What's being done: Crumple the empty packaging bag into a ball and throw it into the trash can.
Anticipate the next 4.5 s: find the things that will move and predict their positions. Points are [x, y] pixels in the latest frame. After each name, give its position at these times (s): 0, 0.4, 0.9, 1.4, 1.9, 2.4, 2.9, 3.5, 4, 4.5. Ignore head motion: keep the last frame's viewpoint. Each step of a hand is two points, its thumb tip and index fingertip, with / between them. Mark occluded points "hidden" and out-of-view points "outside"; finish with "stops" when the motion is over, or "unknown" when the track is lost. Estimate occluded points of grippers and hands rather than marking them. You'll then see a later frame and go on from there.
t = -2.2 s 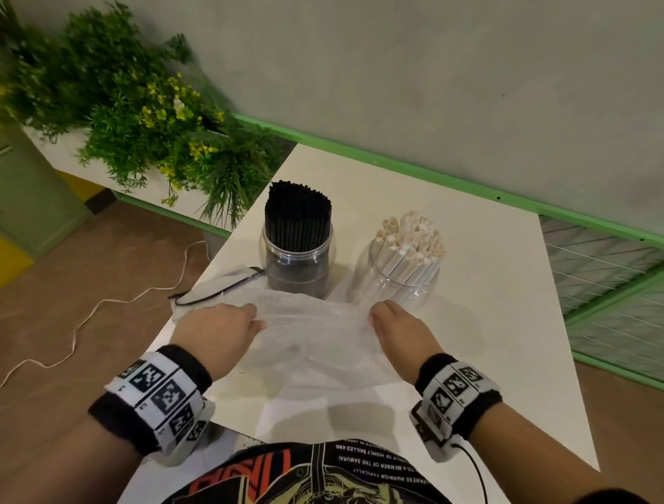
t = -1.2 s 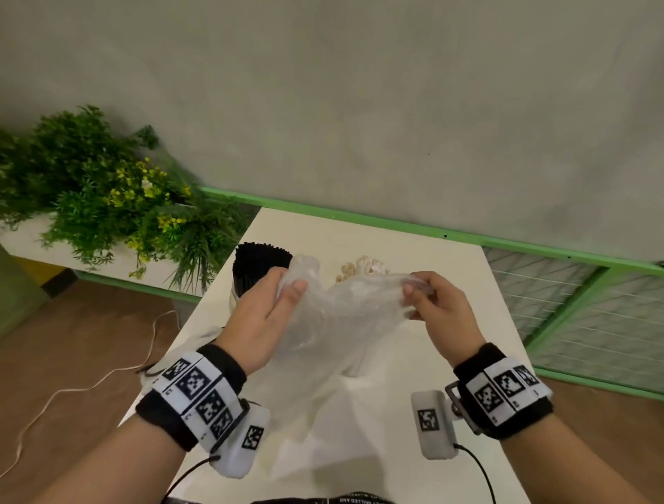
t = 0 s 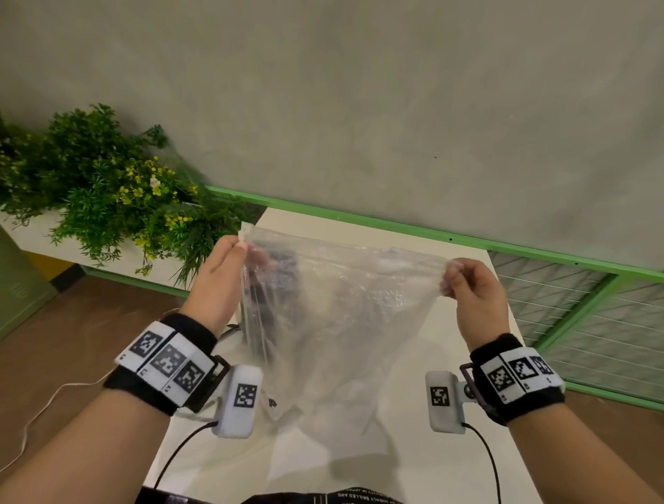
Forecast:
clear plastic bag: [337, 327] [314, 315] [331, 247] [317, 279] [321, 290] [323, 297] [317, 289] [310, 276] [309, 322] [318, 297]
left hand: [240, 241]/[259, 254] [219, 221]/[241, 224] [289, 329]/[275, 309] [235, 351]/[232, 329] [248, 298]/[241, 266] [253, 299]/[249, 289] [245, 285]/[200, 228] [254, 269]/[272, 252] [334, 308]/[335, 276] [343, 368]/[330, 289]
right hand: [452, 266]/[449, 261] [345, 405]/[353, 362] [352, 304]/[346, 310] [391, 324]/[398, 336] [393, 290]/[380, 271] [398, 315]/[387, 280] [395, 275]/[399, 275] [371, 289]/[364, 298] [295, 358]/[329, 262] [309, 333]/[316, 312]

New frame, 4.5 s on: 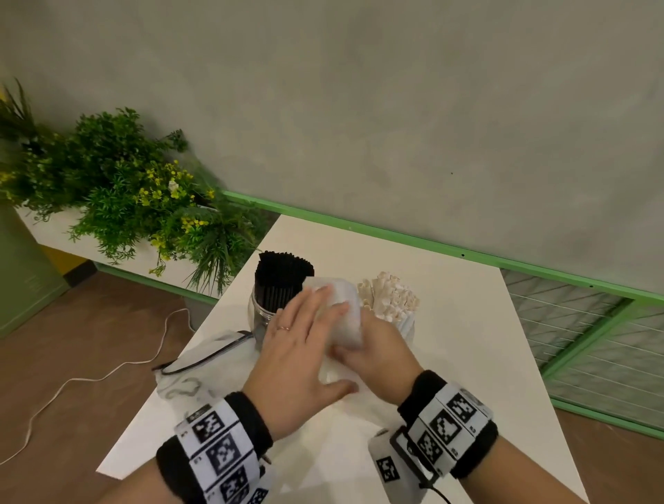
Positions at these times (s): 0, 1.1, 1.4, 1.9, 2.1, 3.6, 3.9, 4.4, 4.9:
clear plastic bag: [337, 312] [349, 315] [321, 301] [304, 317] [310, 326] hidden hidden hidden hidden
frosted zip bag with black lettering: [216, 374] [216, 374] [216, 374] [216, 374] [216, 374] [216, 374] [216, 374] [216, 374] [232, 404]
left hand: [362, 385]/[351, 305] [334, 350]/[299, 298] [326, 306]/[326, 294] [315, 306]/[307, 284] [322, 303]/[320, 277] unknown
right hand: [327, 347]/[334, 325] [348, 300]/[374, 296] [323, 338]/[341, 321] [304, 359]/[314, 310] [314, 350]/[310, 330] unknown

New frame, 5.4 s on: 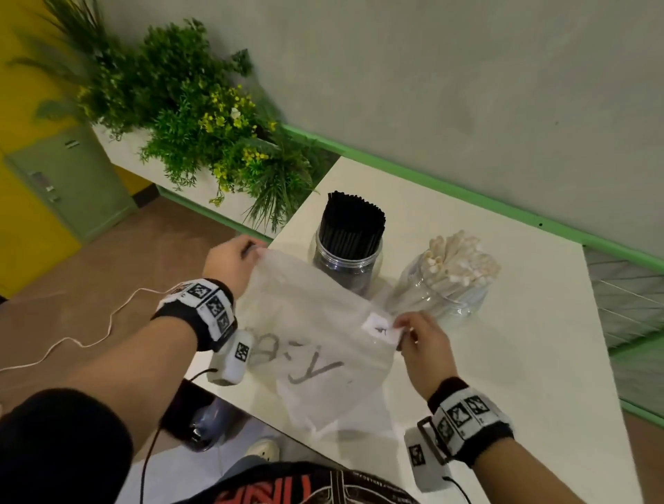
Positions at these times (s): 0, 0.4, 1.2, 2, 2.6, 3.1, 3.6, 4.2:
frosted zip bag with black lettering: [311, 338] [326, 335] [301, 368] [311, 365] [319, 351] [344, 330] [354, 293] [348, 298]
left hand: [256, 247]/[261, 247] [236, 241]/[237, 263] [266, 360]/[257, 357] [275, 329]/[257, 300] [338, 372]/[308, 324] [339, 346]/[345, 311] [344, 302]/[346, 286] [345, 283]/[345, 267]
right hand: [408, 336]/[393, 329] [405, 343]/[430, 288] [338, 381]/[352, 360] [357, 389]/[366, 357] [365, 359]/[362, 354] [362, 342]/[361, 279] [372, 303]/[363, 291] [375, 283]/[375, 279]

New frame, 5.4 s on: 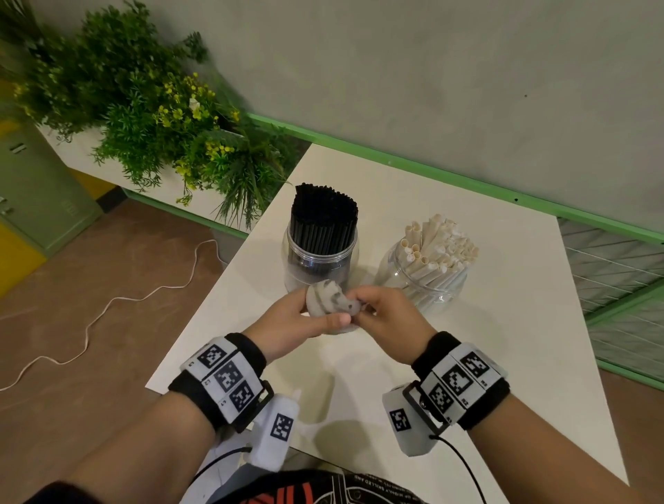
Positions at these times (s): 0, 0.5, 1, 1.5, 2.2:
frosted zip bag with black lettering: [330, 303] [315, 300] [303, 304] hidden hidden
left hand: [352, 317]/[346, 297] [325, 311]/[329, 279] [325, 286]/[323, 277] unknown
right hand: [346, 312]/[335, 310] [335, 316]/[320, 285] [313, 306]/[313, 299] unknown

